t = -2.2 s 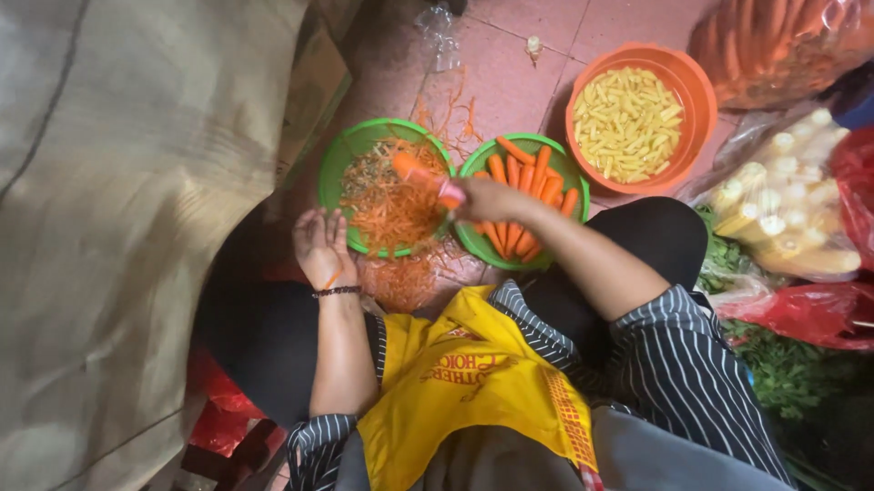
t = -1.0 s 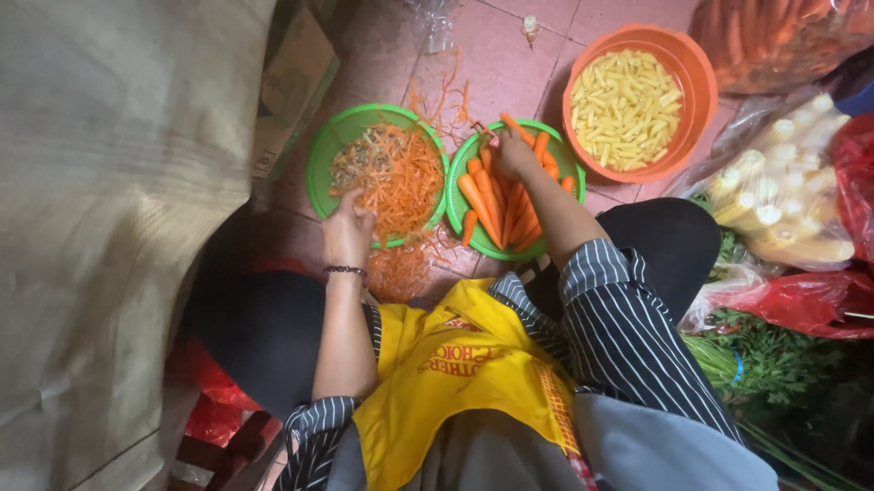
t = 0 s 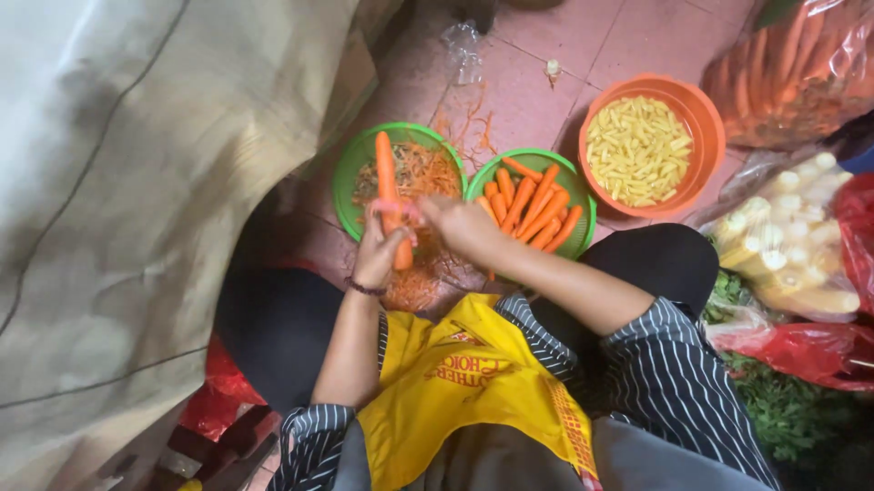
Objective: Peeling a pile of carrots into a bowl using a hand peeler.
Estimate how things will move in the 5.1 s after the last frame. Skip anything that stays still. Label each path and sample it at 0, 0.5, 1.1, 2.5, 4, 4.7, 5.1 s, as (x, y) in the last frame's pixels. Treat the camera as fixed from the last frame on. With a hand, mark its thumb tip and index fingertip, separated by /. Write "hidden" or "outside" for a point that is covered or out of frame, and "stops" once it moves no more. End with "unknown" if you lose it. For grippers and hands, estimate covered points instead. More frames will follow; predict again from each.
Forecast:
pink hand peeler: (396, 207) (391, 224) (418, 149) (400, 206) (412, 155) (383, 239) (388, 216)
large tapered carrot: (391, 195) (392, 217) (391, 236) (381, 222) (396, 227) (384, 219) (382, 224)
left hand: (408, 230)/(391, 198) (394, 246)/(397, 226) (386, 261)/(394, 235) (393, 258)/(384, 225) (387, 257)/(387, 229) (391, 257)/(390, 234) (376, 248)/(379, 219)
right hand: (426, 212)/(419, 199) (429, 227)/(424, 211) (440, 182)/(442, 175) (436, 213)/(433, 201) (438, 185)/(444, 178) (417, 234)/(421, 223) (423, 222)/(426, 213)

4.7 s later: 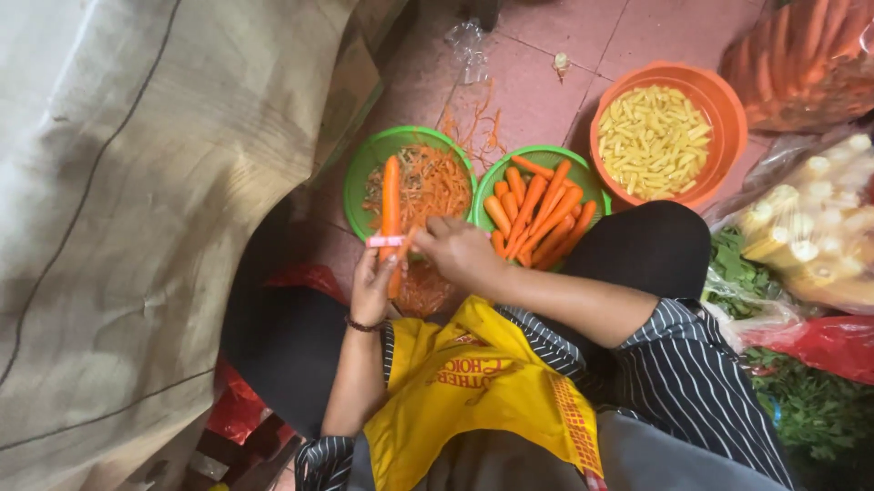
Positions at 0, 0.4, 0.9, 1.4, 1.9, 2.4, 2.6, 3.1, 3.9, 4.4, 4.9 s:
pink hand peeler: (391, 241) (395, 218) (394, 236) (399, 194) (406, 169) (426, 139) (391, 217) (409, 180) (422, 160) (419, 152) (394, 226)
large tapered carrot: (392, 221) (390, 226) (387, 223) (394, 228) (393, 238) (397, 234) (381, 227) (382, 240) (406, 210) (412, 210) (392, 207)
left hand: (399, 258)/(398, 235) (385, 250)/(387, 221) (378, 248)/(381, 219) (378, 248)/(388, 222) (374, 249)/(387, 225) (374, 252)/(385, 225) (366, 245)/(377, 220) (386, 256)/(368, 232) (402, 242)/(407, 223) (395, 238)/(408, 223) (378, 236)/(393, 226)
right hand: (424, 235)/(427, 224) (430, 223)/(433, 214) (428, 232)/(427, 221) (429, 219)/(425, 208) (430, 198)/(424, 180) (445, 163)/(445, 156) (421, 218)/(421, 203) (429, 198)/(415, 187) (407, 199)/(416, 180) (438, 168)/(447, 158) (427, 213)/(432, 207)

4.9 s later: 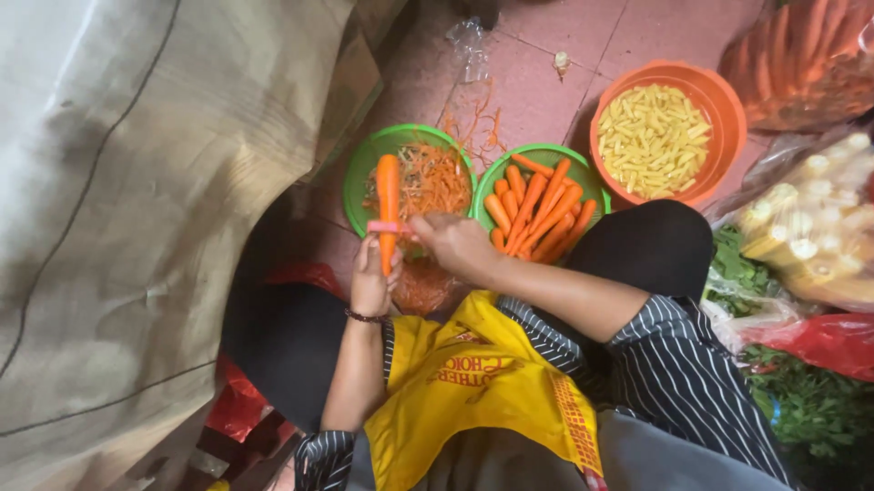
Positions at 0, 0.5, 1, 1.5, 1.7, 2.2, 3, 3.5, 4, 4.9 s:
pink hand peeler: (391, 228) (400, 198) (395, 210) (387, 239) (417, 150) (393, 203) (397, 239) (408, 168) (435, 140) (424, 160)
large tapered carrot: (388, 209) (401, 210) (390, 218) (385, 222) (401, 225) (389, 219) (388, 225) (397, 218) (412, 223) (404, 230)
left hand: (375, 238)/(390, 227) (379, 242)/(396, 226) (375, 246)/(387, 227) (373, 247)/(382, 223) (380, 252)/(388, 225) (375, 251)/(383, 222) (390, 249)/(385, 225) (398, 260)/(390, 229) (399, 266)/(395, 230) (390, 257)/(395, 227)
right hand: (423, 214)/(428, 208) (424, 223)/(426, 211) (425, 215)/(428, 210) (414, 229)/(421, 221) (432, 170)/(439, 161) (426, 219)/(423, 210) (432, 235)/(426, 222) (441, 202)/(432, 191) (457, 178)/(454, 169) (447, 187)/(448, 179)

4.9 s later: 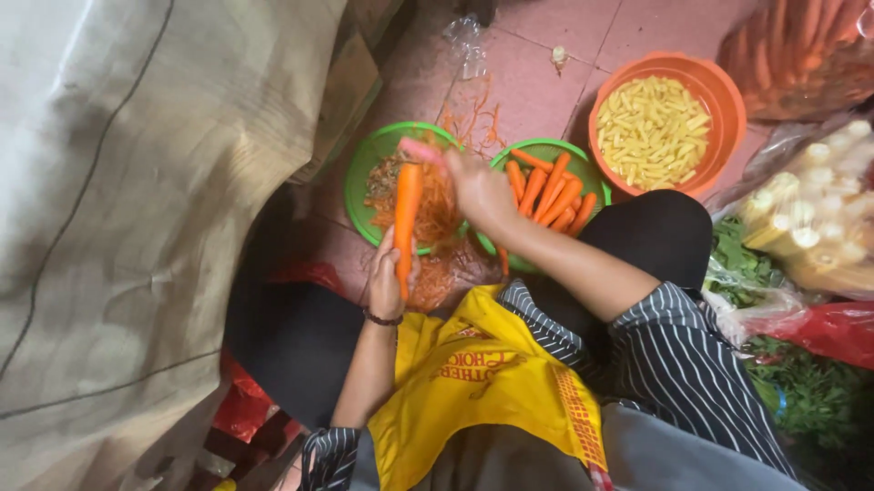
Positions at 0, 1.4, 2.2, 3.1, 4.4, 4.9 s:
pink hand peeler: (423, 151) (434, 128) (409, 172) (419, 150) (427, 130) (411, 157)
left hand: (393, 249)/(397, 220) (395, 242)/(406, 222) (396, 239)/(401, 216) (414, 246)/(412, 228) (417, 255)/(404, 220) (405, 248)/(409, 230)
right hand: (448, 178)/(448, 170) (452, 162)/(457, 153) (439, 192)/(439, 183) (419, 184)/(425, 185) (448, 158)/(452, 150) (442, 176)/(439, 161)

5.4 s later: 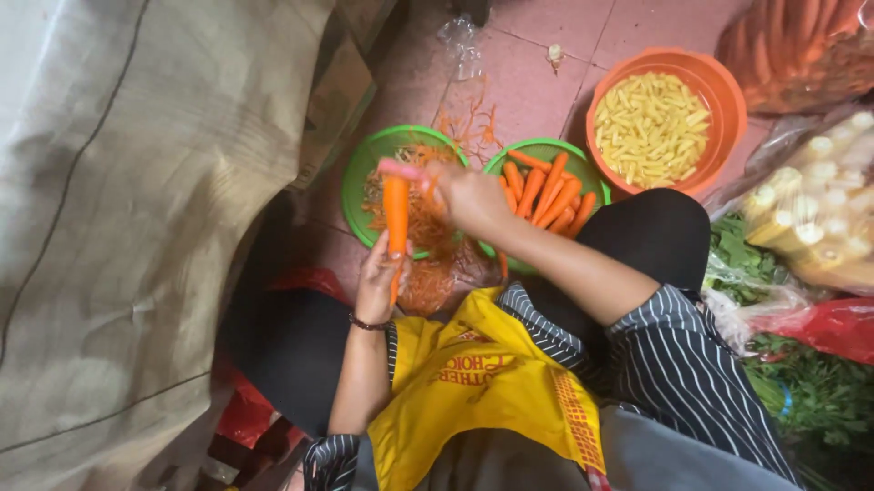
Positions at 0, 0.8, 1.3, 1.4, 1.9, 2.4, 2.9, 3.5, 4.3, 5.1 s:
pink hand peeler: (404, 170) (398, 196) (466, 99) (433, 185) (423, 149) (548, 127) (462, 205) (549, 149) (439, 222) (514, 188)
large tapered carrot: (396, 228) (401, 222) (428, 226) (410, 227) (417, 228) (468, 196) (511, 169) stops
left hand: (403, 258)/(404, 231) (411, 258)/(391, 220) (427, 265)/(425, 231) (408, 261)/(417, 229) (405, 252)/(427, 229) (411, 257)/(396, 228) (413, 248)/(398, 225) (409, 241)/(396, 223) (442, 237)/(434, 227) (398, 231)/(400, 228)
right hand: (431, 177)/(435, 169) (393, 240)/(406, 170) (441, 145)/(445, 151) (440, 175)/(442, 173) (424, 175)/(421, 179) (532, 148)/(539, 136) (468, 219)/(473, 222) (550, 166)/(559, 165) (456, 261)/(446, 251) (508, 207)/(520, 201)

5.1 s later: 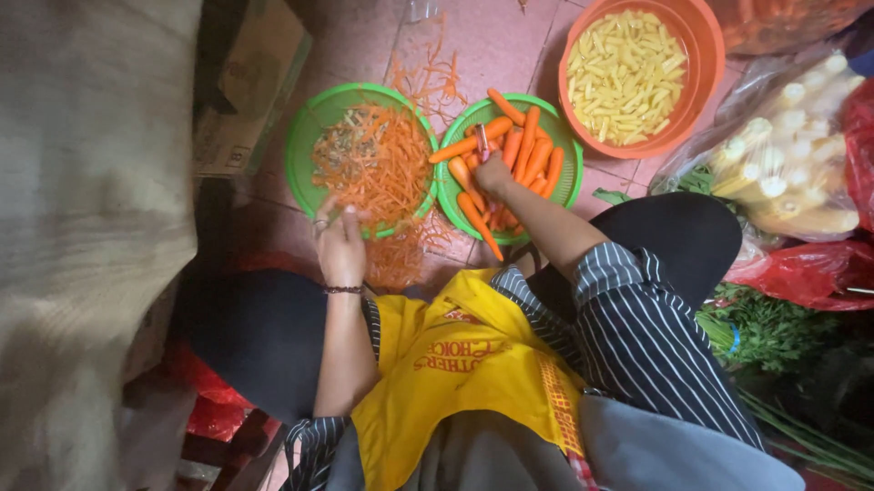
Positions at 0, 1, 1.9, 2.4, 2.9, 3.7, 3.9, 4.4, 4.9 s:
pink hand peeler: (483, 143) (472, 154) (402, 132) (342, 227) (355, 199) (363, 185) (369, 160) (356, 226) (358, 191)
slender carrot: hidden hidden (347, 196) (347, 199) (367, 212) (367, 207) (367, 215) (355, 203) (362, 207)
left hand: (355, 210)/(357, 206) (363, 208)/(366, 208) (365, 214)/(348, 195) (348, 221)/(354, 202) (360, 233)/(365, 211) (374, 235)/(372, 211) (372, 235)/(369, 210) (359, 229)/(364, 209) (356, 232)/(362, 207)
right hand: (478, 165)/(490, 157) (460, 177)/(471, 177) (405, 152)/(407, 144) (389, 224)/(371, 211) (403, 209)/(380, 192) (405, 201)/(398, 191) (407, 166)/(407, 154) (390, 207)/(396, 202) (390, 205)/(393, 197)

